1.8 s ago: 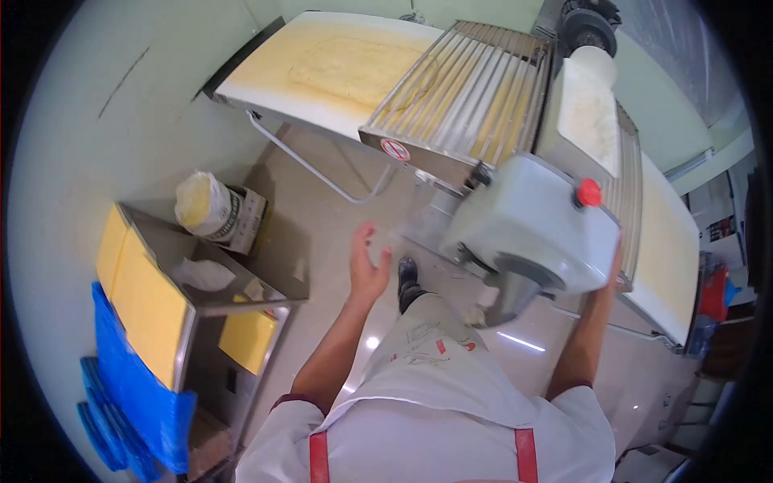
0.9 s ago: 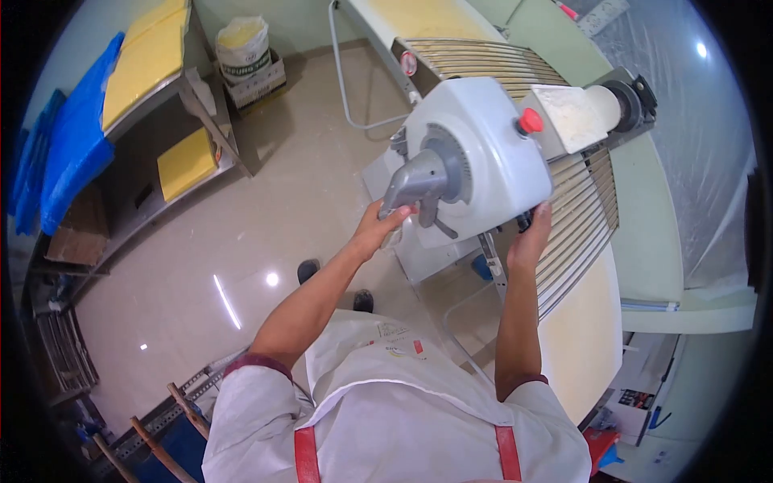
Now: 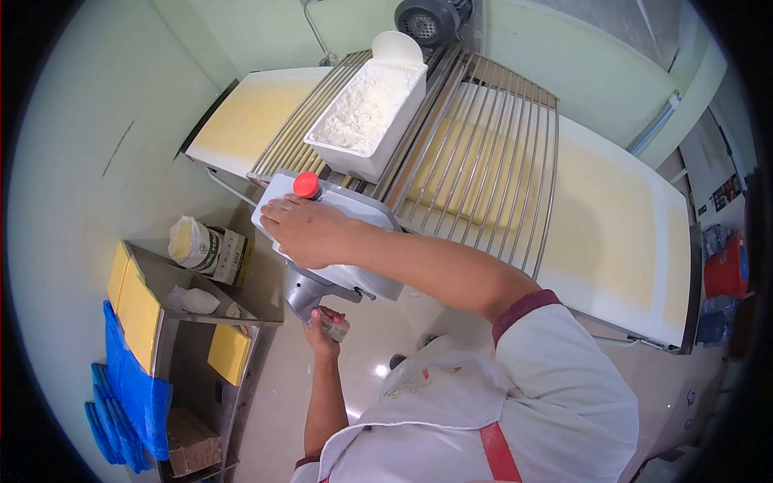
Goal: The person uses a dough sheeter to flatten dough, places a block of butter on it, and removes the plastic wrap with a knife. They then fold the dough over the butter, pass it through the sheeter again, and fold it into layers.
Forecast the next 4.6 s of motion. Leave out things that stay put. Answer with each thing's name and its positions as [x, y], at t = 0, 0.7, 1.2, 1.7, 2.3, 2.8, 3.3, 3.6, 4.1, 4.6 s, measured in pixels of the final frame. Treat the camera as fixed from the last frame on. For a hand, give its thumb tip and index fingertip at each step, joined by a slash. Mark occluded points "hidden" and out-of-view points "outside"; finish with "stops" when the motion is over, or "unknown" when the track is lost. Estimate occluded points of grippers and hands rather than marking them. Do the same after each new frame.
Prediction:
pale dough sheet: [471, 175] [471, 175] [471, 175] [471, 175] [471, 175] [471, 175] [471, 175] [471, 175] [471, 175] [236, 123]
gray sheeter adjustment lever: [304, 295] [322, 286] [325, 283] [326, 281] [315, 290] [308, 292] [308, 292] [308, 292] hidden hidden
left hand: [314, 311]/[328, 315] [323, 308]/[332, 313] [324, 307]/[332, 314] [321, 307]/[321, 309] [316, 316]/[310, 304] [230, 259]/[232, 256] [205, 170]/[207, 169] [220, 138]/[221, 132] [224, 122]/[222, 119] [206, 120]/[207, 120]
right hand: [285, 248]/[271, 221] [255, 211]/[273, 195] [266, 198]/[279, 192] [267, 200]/[282, 185] [246, 210]/[267, 195] [391, 63]/[419, 44] [366, 90]/[391, 75] [284, 170]/[296, 160] [295, 177]/[304, 169] [338, 150]/[359, 149]

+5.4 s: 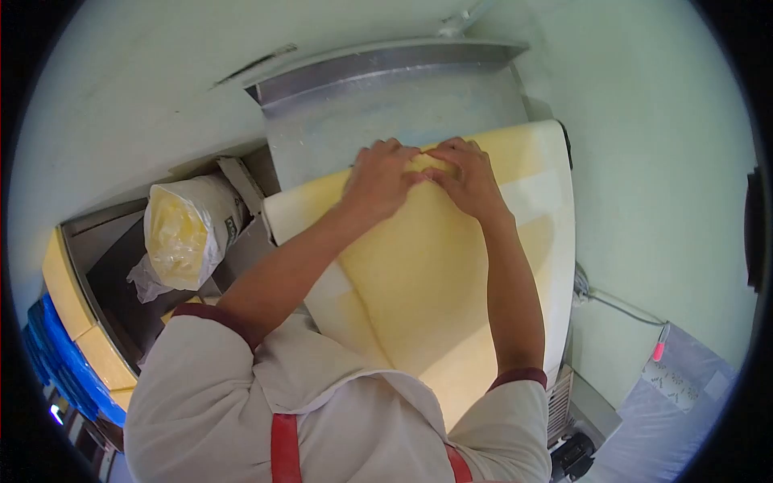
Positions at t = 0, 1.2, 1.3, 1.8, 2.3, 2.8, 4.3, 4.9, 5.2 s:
pale dough sheet: [429, 278] [487, 417] [487, 417] [478, 428] [478, 392] [489, 371] [469, 319] [469, 324] [474, 347]
left hand: [418, 179]/[415, 156] [520, 372]/[529, 364] [514, 386]/[523, 377] [505, 393]/[504, 387] [500, 353]/[499, 346] [514, 331]/[512, 325] [504, 251]/[503, 245] [510, 244]/[519, 237] [505, 259]/[511, 249]
right hand: [431, 176]/[430, 156] [417, 426]/[417, 443] [431, 424]/[429, 442] [441, 426]/[444, 429] [423, 389]/[431, 397] [407, 373]/[416, 384] [361, 287]/[386, 293] [494, 356]/[505, 351] [512, 317]/[520, 311]

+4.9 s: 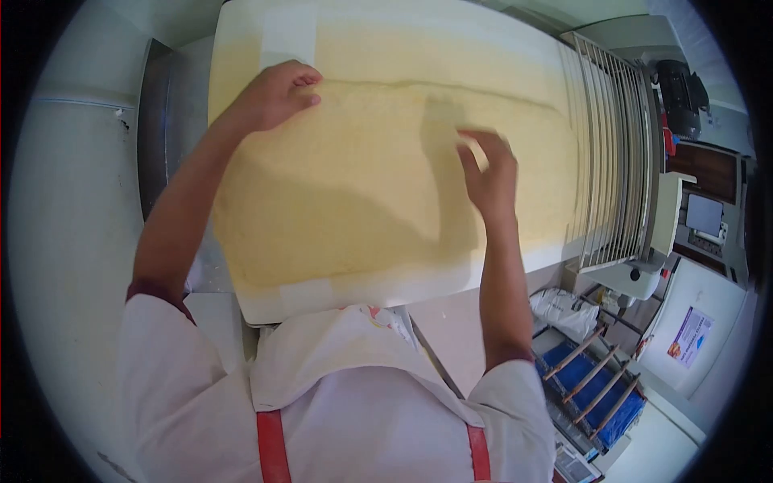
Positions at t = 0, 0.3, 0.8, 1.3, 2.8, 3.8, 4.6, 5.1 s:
pale dough sheet: [386, 181] [424, 172] [514, 166] [549, 166] [558, 183] [541, 182] [483, 179] [460, 191]
left hand: [316, 96]/[316, 79] [339, 101]/[332, 89] [523, 107]/[522, 93] [572, 137]/[569, 124] [588, 156]/[592, 152] [576, 222]/[572, 219] [480, 259]/[479, 255] [467, 269]/[465, 258]
right hand: [464, 147]/[465, 129] [433, 97]/[432, 83] [535, 119]/[534, 104] [574, 147]/[586, 150] [578, 195]/[586, 194] [568, 227]/[571, 224] [529, 234]/[538, 221] [516, 262]/[518, 244]

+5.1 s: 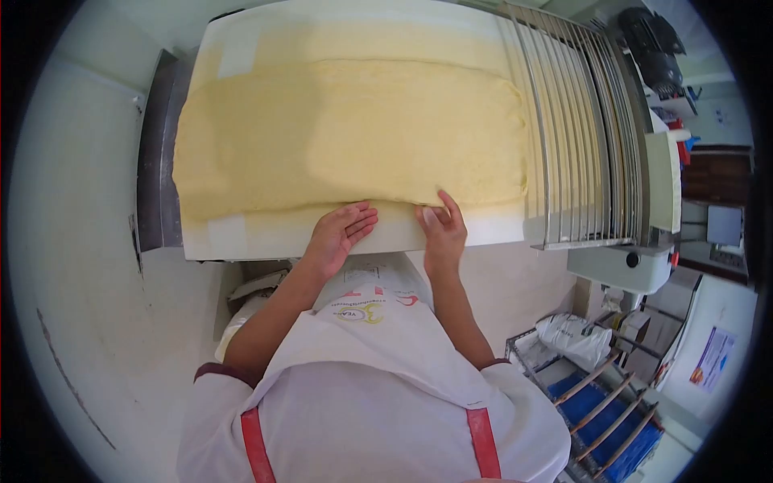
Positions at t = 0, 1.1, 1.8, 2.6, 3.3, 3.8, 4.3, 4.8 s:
pale dough sheet: [350, 135] [322, 148] [340, 124] stops
flat yellow butter block: hidden [383, 477] [383, 477] [383, 477] [393, 476] [380, 476] [310, 436] [377, 211]
clear plastic wrap: hidden hidden hidden [385, 479] [392, 473] [377, 474] [311, 445] [368, 214]
left hand: [354, 208]/[365, 206] [233, 194]/[239, 194] [229, 290]/[229, 285] [277, 472]/[275, 471] [429, 464]/[437, 461] [398, 454]/[381, 449] [315, 481]/[299, 470] [290, 235]/[285, 217]
right hand: [425, 211]/[435, 197] [317, 133]/[300, 104] [246, 117]/[227, 99] [242, 458]/[239, 453] [343, 476]/[339, 474] [369, 474]/[358, 472] [339, 390]/[297, 358] [469, 188]/[458, 153]

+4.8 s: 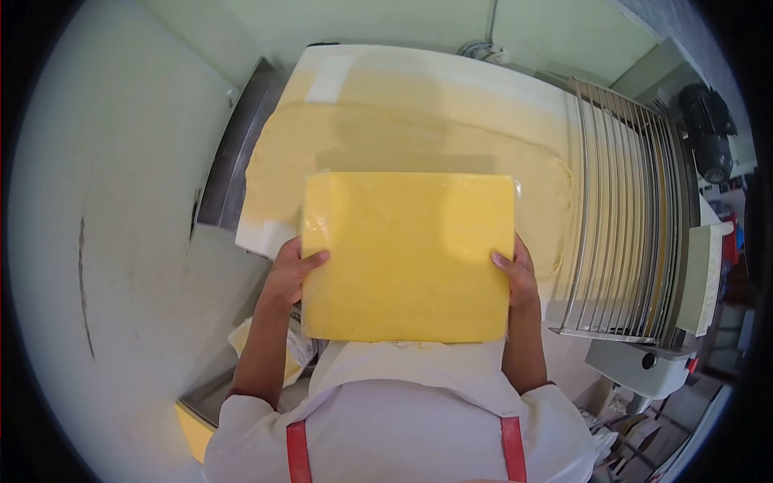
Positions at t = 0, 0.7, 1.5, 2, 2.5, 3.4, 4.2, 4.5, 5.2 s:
flat yellow butter block: [408, 256] [409, 180] stops
green-handled knife: hidden hidden hidden hidden hidden hidden [565, 384] [548, 231] [334, 127]
clear plastic wrap: [399, 256] [401, 173] [400, 174] [393, 181] [396, 180] [396, 180] [379, 174] [366, 173] [357, 177]
left hand: [327, 253]/[329, 237] [346, 151]/[343, 150] [342, 152]/[340, 144] [343, 153]/[342, 150] [466, 215]/[478, 183] [456, 207]/[448, 174] [299, 161]/[297, 159] [291, 170]/[292, 176] [287, 196]/[288, 203]
right hand: [492, 255]/[493, 221] [473, 177]/[502, 166] [468, 175]/[493, 149] [465, 173]/[494, 156] [533, 288]/[554, 280] [572, 301]/[578, 295] [565, 371]/[571, 373] [537, 209]/[537, 200] [348, 126]/[327, 114]

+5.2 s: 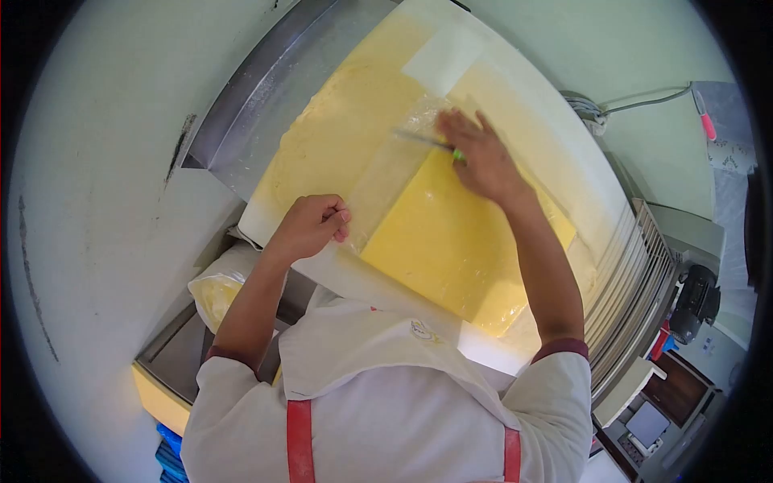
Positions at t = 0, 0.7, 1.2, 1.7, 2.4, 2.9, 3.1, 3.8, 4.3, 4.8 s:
green-handled knife: [444, 147] [495, 189] [437, 179] [549, 282] [590, 291] [592, 285] [584, 307] [552, 380] [598, 217] [604, 252]
clear plastic wrap: [437, 217] [450, 208] [442, 195] [455, 214] [502, 247] [502, 247] [502, 247] [502, 247] [475, 240] [465, 307]
left hand: [346, 214]/[344, 223] [420, 156]/[417, 168] [397, 141]/[392, 149] [364, 125]/[368, 127] [563, 263]/[577, 237] [564, 262]/[577, 237] [563, 261]/[576, 236] [512, 219]/[520, 184] [414, 200]/[416, 197] [380, 338]/[371, 331]
right hand: [462, 158]/[443, 125] [474, 203]/[473, 186] [443, 201]/[426, 170] [558, 298]/[550, 276] [563, 285]/[573, 268] [566, 277]/[576, 260] [554, 298]/[566, 282] [534, 381]/[538, 362] [583, 222]/[592, 204] [523, 300]/[541, 280]

